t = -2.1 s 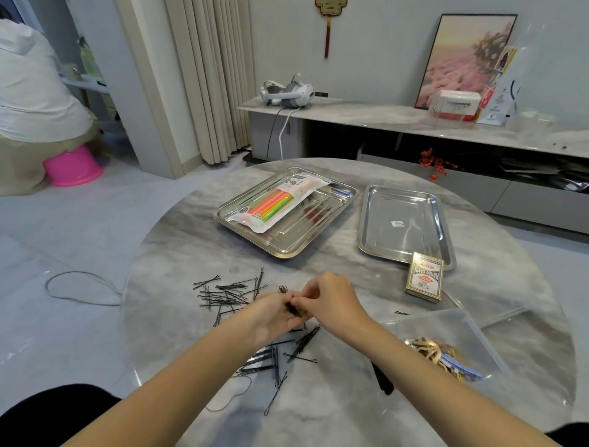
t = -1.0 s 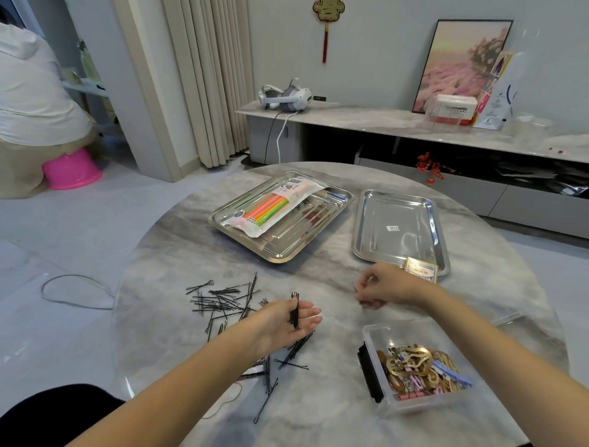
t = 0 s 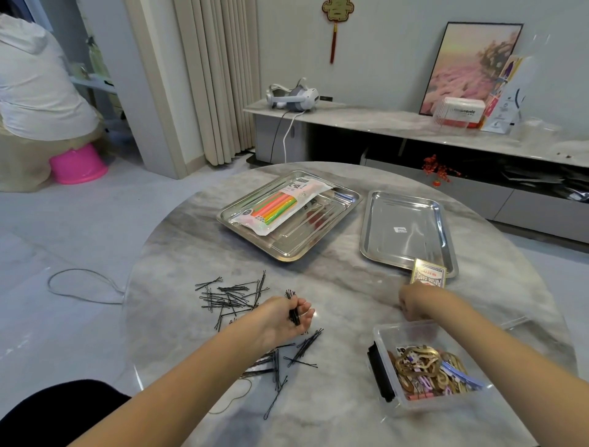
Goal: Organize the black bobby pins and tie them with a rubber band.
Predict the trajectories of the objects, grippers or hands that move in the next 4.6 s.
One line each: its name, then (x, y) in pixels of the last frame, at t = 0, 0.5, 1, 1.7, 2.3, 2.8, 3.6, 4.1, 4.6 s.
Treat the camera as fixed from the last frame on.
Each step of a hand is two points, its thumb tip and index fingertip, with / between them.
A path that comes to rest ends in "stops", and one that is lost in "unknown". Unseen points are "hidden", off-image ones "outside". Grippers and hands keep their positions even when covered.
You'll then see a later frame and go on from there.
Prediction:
bundle of black bobby pins: (294, 311) (238, 297) (202, 285) (215, 294) (238, 304) (249, 302) (261, 286) (311, 304) (318, 305)
small bunch of black bobby pins: hidden hidden hidden (247, 303) (260, 312) (275, 306) (311, 286) (329, 306) (332, 319)
left hand: (297, 301)/(305, 303) (239, 286)/(247, 289) (203, 291)/(205, 294) (216, 294)/(228, 303) (238, 291)/(249, 297) (252, 292)/(263, 295) (268, 290)/(277, 291) (311, 300)/(327, 297) (321, 296)/(330, 299)
right hand: (408, 312)/(405, 303) (323, 330)/(332, 325) (250, 321)/(289, 294) (233, 316)/(256, 297) (252, 311)/(262, 301) (273, 303)/(278, 302) (308, 289)/(310, 285) (325, 310)/(331, 309) (330, 323)/(338, 314)

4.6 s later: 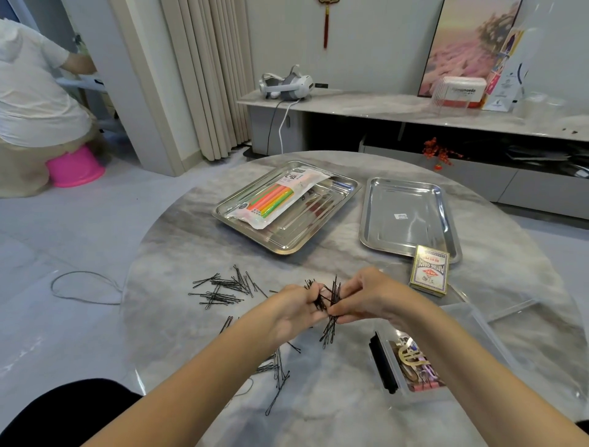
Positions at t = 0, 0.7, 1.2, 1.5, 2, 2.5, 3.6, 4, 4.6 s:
bundle of black bobby pins: (318, 298) (313, 296) (329, 323) (328, 327) (318, 321) (309, 303) (311, 302) (301, 299) (292, 292)
small bunch of black bobby pins: (332, 311) (334, 298) (332, 309) hidden hidden hidden hidden hidden hidden
left hand: (320, 288)/(329, 291) (305, 292)/(330, 291) (324, 315)/(351, 314) (315, 277)/(351, 303) (322, 300)/(333, 304) (309, 299)/(312, 288) (308, 284)/(311, 284) (302, 287)/(303, 281) (290, 284)/(288, 275)
right hand: (330, 315)/(338, 306) (331, 301)/(338, 297) (332, 316)/(334, 299) (328, 321)/(333, 304) (332, 305)/(327, 299) (308, 346)/(305, 265) (310, 312)/(306, 265) (309, 304)/(307, 294) (325, 279)/(325, 284)

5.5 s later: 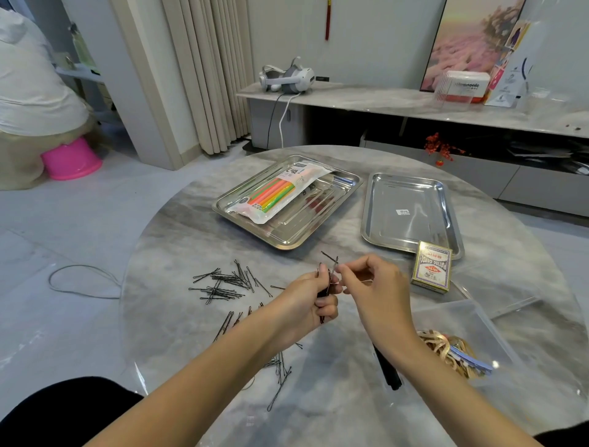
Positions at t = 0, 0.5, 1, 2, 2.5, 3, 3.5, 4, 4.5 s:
bundle of black bobby pins: (323, 291) (331, 292) (330, 292) (328, 293) (334, 310) (317, 293) (318, 308) (316, 307) (279, 309)
left hand: (328, 266)/(338, 280) (347, 279)/(343, 286) (347, 282)/(342, 291) (340, 286)/(343, 283) (341, 281)/(344, 298) (326, 273)/(325, 281) (328, 290)/(328, 285) (331, 298)/(334, 288) (296, 295)/(303, 295)
right hand: (338, 266)/(340, 273) (341, 259)/(333, 260) (348, 267)/(345, 279) (351, 274)/(345, 268) (339, 279)/(342, 276) (316, 305)/(310, 252) (316, 340)/(304, 276) (306, 324)/(297, 284) (273, 318)/(263, 277)

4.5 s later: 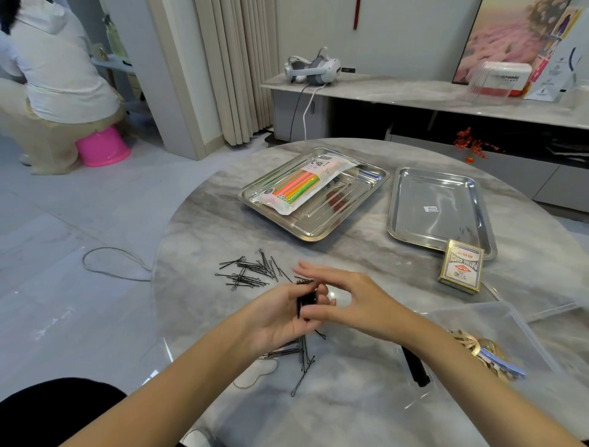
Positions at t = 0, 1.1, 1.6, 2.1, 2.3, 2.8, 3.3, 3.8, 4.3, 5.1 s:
bundle of black bobby pins: (306, 299) (223, 307) (234, 306) (264, 304) (278, 310) (281, 311) (280, 313) (281, 309) (294, 315) (250, 304)
left hand: (322, 286)/(329, 286) (210, 280)/(244, 279) (223, 275)/(255, 281) (256, 273)/(284, 283) (270, 277)/(302, 291) (275, 279)/(308, 293) (280, 282)/(306, 291) (282, 284)/(303, 290) (301, 283)/(308, 294) (253, 267)/(253, 288)
right hand: (300, 306)/(290, 266) (277, 307)/(292, 287) (298, 303)/(306, 284) (303, 288)/(311, 277) (287, 281)/(288, 271) (282, 297)/(283, 293) (276, 307)/(283, 298) (273, 287)/(270, 270) (285, 350)/(272, 282) (296, 350)/(341, 303)

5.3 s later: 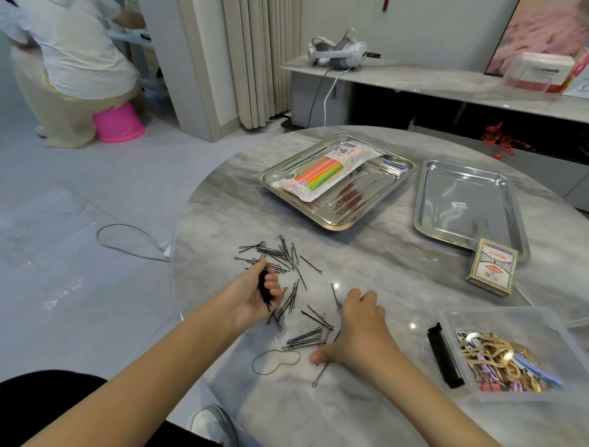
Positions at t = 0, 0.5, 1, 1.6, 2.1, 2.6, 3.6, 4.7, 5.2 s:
bundle of black bobby pins: (265, 288) (259, 289) (263, 294) (292, 303) (293, 297) (283, 298) (315, 311) (295, 307) (299, 306)
left hand: (269, 257)/(271, 271) (261, 266)/(264, 272) (265, 270)/(269, 277) (281, 267)/(309, 288) (294, 265)/(303, 279) (287, 263)/(288, 280) (300, 261)/(336, 295) (293, 270)/(326, 292) (290, 270)/(328, 291)
right hand: (306, 353)/(342, 306) (312, 294)/(333, 293) (329, 298)/(332, 305) (323, 281)/(322, 288) (295, 304)/(291, 303) (294, 330)/(288, 311) (300, 341)/(299, 273) (367, 306)/(359, 302) (304, 287)/(310, 286)

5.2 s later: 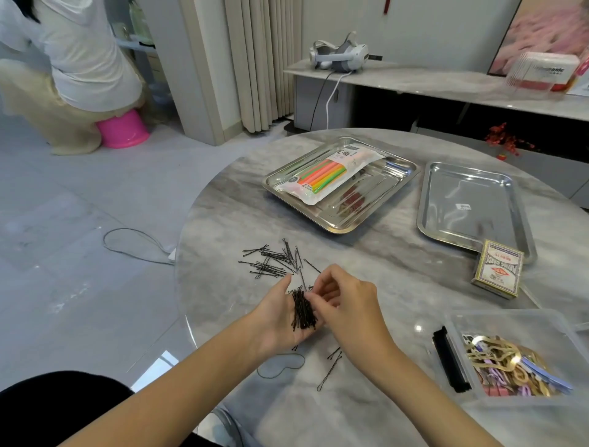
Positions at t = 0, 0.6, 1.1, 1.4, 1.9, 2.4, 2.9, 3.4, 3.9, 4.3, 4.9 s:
bundle of black bobby pins: (303, 310) (252, 281) (250, 289) (253, 289) (268, 289) (301, 281) (305, 282) (299, 285) (289, 275) (289, 279) (305, 295)
small bunch of black bobby pins: (275, 261) (277, 255) (264, 256) (277, 258) (301, 265) (303, 259) hidden hidden hidden hidden hidden
left hand: (294, 273)/(332, 294) (245, 254)/(261, 259) (242, 264)/(259, 269) (246, 264)/(262, 269) (261, 263)/(280, 272) (277, 253)/(322, 265) (288, 259)/(322, 264) (286, 264)/(313, 265) (276, 258)/(302, 257) (281, 264)/(305, 255) (289, 273)/(321, 269)
right hand: (308, 291)/(314, 290) (270, 273)/(286, 234) (262, 264)/(261, 254) (279, 272)/(285, 265) (292, 260)/(297, 257) (296, 260)/(307, 253) (293, 271)/(304, 266) (297, 263)/(304, 258) (314, 300)/(326, 297) (344, 323)/(348, 321) (333, 279)/(343, 289)

